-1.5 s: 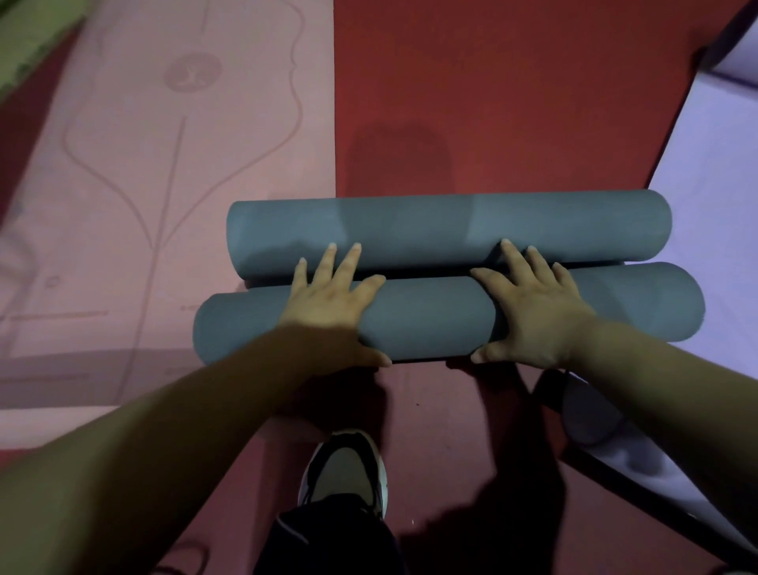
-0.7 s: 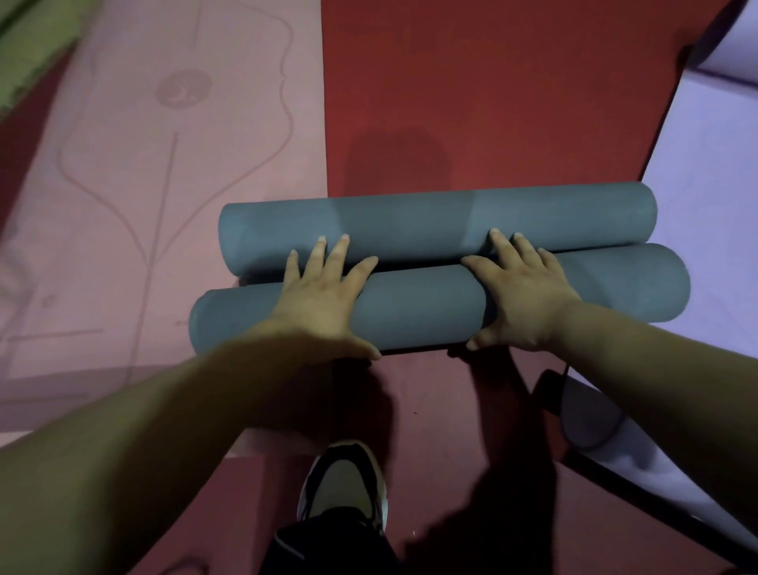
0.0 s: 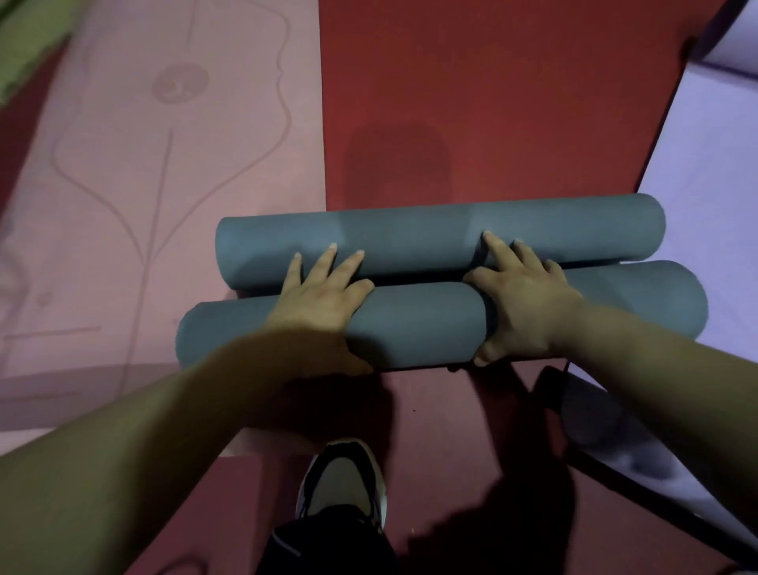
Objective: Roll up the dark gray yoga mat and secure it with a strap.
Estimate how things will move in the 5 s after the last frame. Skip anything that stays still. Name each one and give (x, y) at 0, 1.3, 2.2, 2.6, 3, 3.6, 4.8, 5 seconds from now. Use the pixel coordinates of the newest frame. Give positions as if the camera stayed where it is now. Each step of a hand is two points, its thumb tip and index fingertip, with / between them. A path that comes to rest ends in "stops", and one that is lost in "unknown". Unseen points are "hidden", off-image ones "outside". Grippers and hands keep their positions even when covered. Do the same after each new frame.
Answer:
dark gray yoga mat: (438, 296) (444, 328) (438, 316) (439, 310) (438, 303) (435, 295) (444, 356) (443, 351)
left hand: (369, 371)/(368, 283) (390, 409)/(378, 313) (385, 399)/(373, 293) (387, 380)/(377, 283) (381, 381)/(373, 278) (383, 365)/(372, 263) (378, 431)/(372, 330) (380, 425)/(376, 306)
right hand: (467, 373)/(458, 283) (475, 417)/(469, 302) (472, 391)/(467, 289) (467, 385)/(469, 275) (469, 371)/(463, 271) (467, 362)/(463, 258) (481, 435)/(472, 322) (480, 427)/(470, 298)

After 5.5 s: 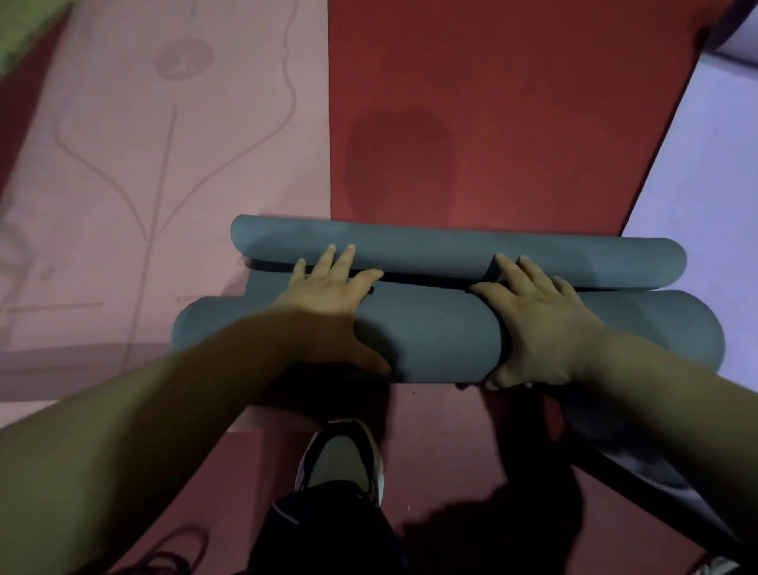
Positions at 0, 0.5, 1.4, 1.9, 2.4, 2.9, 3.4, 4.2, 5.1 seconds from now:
dark gray yoga mat: (448, 318) (446, 310) (442, 295) (445, 287) (445, 280) (446, 353) (444, 332) (442, 321) (439, 299)
left hand: (386, 369)/(378, 266) (385, 364)/(376, 273) (384, 356)/(376, 251) (385, 338)/(376, 238) (384, 325)/(379, 236) (383, 413)/(379, 314) (401, 346)/(387, 262) (398, 318)/(379, 256) (419, 284)/(388, 238)
right hand: (479, 390)/(469, 283) (479, 371)/(469, 272) (481, 347)/(471, 258) (479, 340)/(470, 246) (480, 336)/(471, 238) (496, 415)/(471, 308) (467, 356)/(465, 260) (464, 323)/(477, 256) (462, 328)/(464, 232)

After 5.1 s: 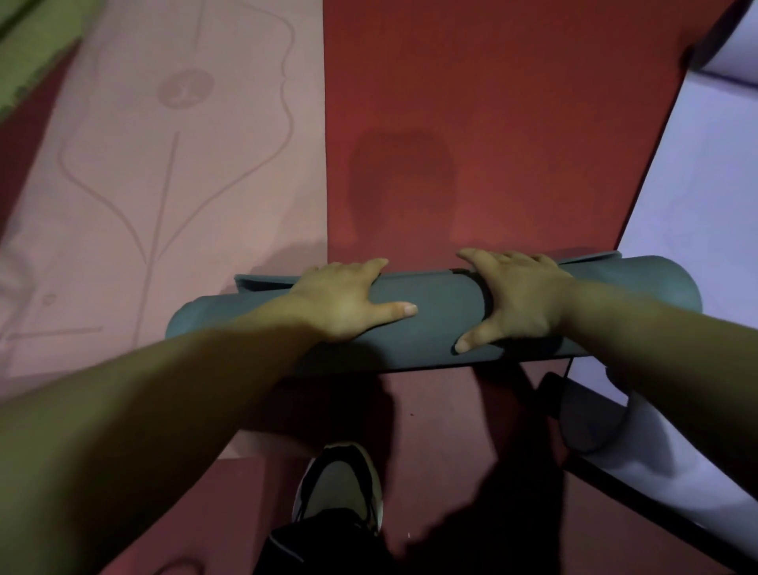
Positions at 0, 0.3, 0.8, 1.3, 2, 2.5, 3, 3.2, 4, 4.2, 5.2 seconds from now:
dark gray yoga mat: (435, 320) (434, 319) (434, 349) (434, 358) (430, 354) (459, 344) (586, 396) hidden hidden hidden hidden
left hand: (413, 306)/(383, 259) (412, 307)/(378, 263) (419, 392)/(416, 297) (456, 397)/(466, 307) (461, 388)/(473, 305) (498, 394)/(519, 267) unknown
right hand: (457, 350)/(457, 252) (454, 347)/(456, 246) (478, 397)/(489, 297) (557, 315)/(592, 278) (610, 318)/(631, 280) (656, 278)/(725, 199) unknown

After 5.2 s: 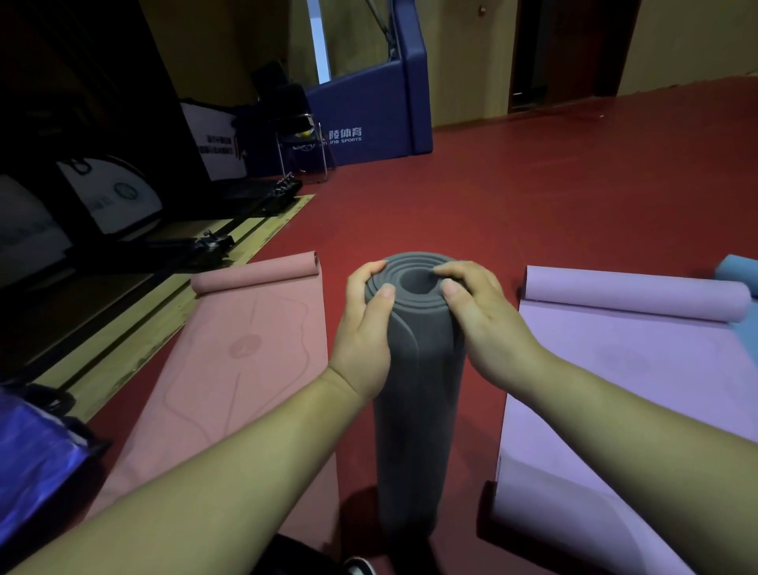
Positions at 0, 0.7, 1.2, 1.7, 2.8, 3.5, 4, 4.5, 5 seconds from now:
dark gray yoga mat: (417, 401) (379, 441) (288, 470) (211, 569) outside (354, 453) (396, 436) (411, 417) (405, 407)
black elastic strap: hidden hidden hidden outside outside (226, 315) (355, 329) (381, 314) (378, 315)
left hand: (389, 286)/(389, 262) (331, 305)/(335, 276) (180, 410)/(191, 384) outside outside (268, 308)/(262, 325) (349, 331)/(351, 352) (373, 412)/(381, 338) (362, 401)/(366, 337)
right hand: (442, 284)/(428, 270) (348, 378)/(374, 324) (221, 462)/(229, 398) outside outside (343, 441)/(340, 358) (378, 436)/(383, 260) (404, 414)/(395, 281) (401, 304)/(424, 282)

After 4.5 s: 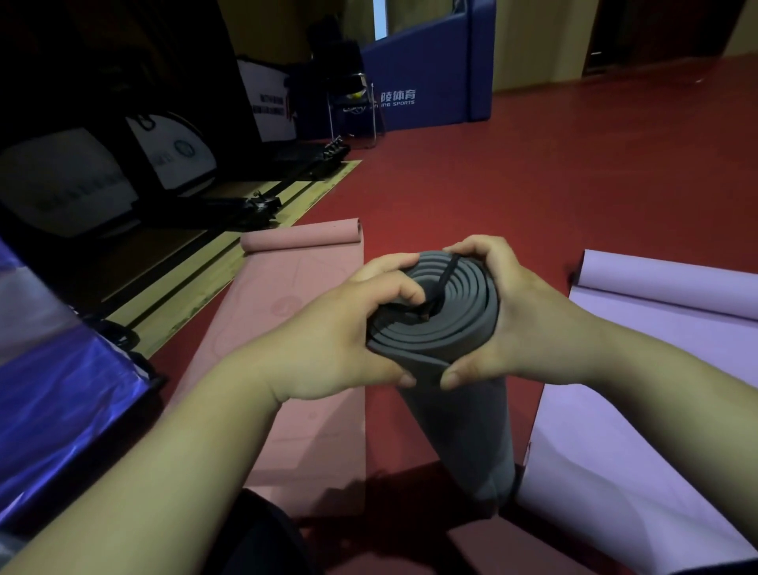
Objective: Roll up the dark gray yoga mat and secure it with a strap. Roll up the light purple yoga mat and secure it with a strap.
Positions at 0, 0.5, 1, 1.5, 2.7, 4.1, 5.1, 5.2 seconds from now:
dark gray yoga mat: (454, 394) (448, 383) (467, 365) (468, 360) (423, 327) (162, 502) hidden hidden
black elastic strap: (438, 285) (435, 285) (443, 277) (450, 262) (438, 355) (178, 466) hidden hidden
left hand: (414, 384)/(430, 310) (403, 371)/(414, 308) (438, 321)/(382, 311) (456, 359)/(408, 314) (419, 403)/(403, 374) (191, 450)/(155, 415) (486, 430)/(481, 395) (539, 436)/(532, 405)
right hand: (447, 390)/(449, 252) (457, 277)/(480, 256) (496, 227)/(526, 260) (494, 227)/(520, 270) (470, 370)/(457, 320) (221, 462)/(236, 424) (518, 485)/(530, 461) (584, 449)/(587, 423)

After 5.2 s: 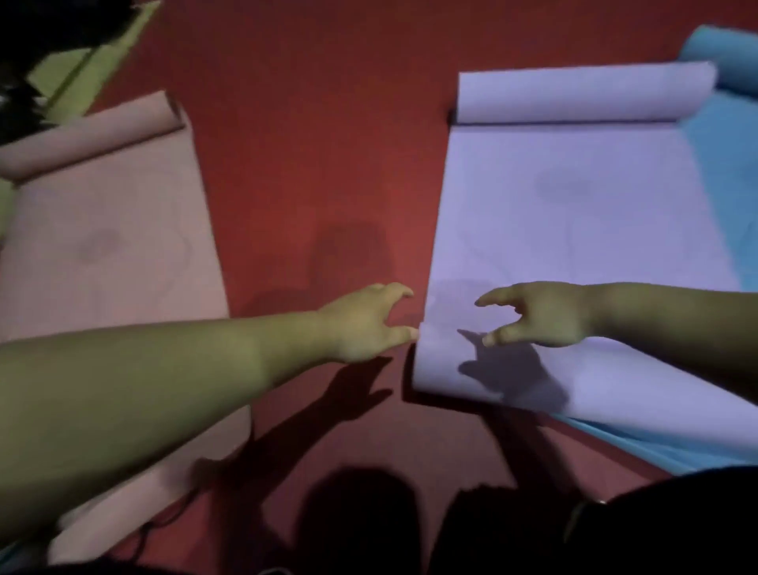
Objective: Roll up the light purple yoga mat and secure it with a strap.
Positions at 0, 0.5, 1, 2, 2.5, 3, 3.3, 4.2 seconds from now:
light purple yoga mat: (574, 237) (591, 264) (623, 300) (620, 332) (608, 328) stops
left hand: (416, 331)/(407, 292) (513, 381)/(507, 379) (544, 464)/(532, 442) (560, 483)/(540, 487) (547, 471)/(536, 473) (543, 470)/(526, 464) (544, 465)/(528, 453) (565, 481)/(544, 471)
right hand: (469, 327)/(472, 290) (573, 385)/(576, 387) (619, 478)/(613, 458) (643, 504)/(638, 489) (674, 482)/(666, 480) (670, 486)/(672, 481) (661, 483)/(688, 486) (673, 499)/(697, 499)

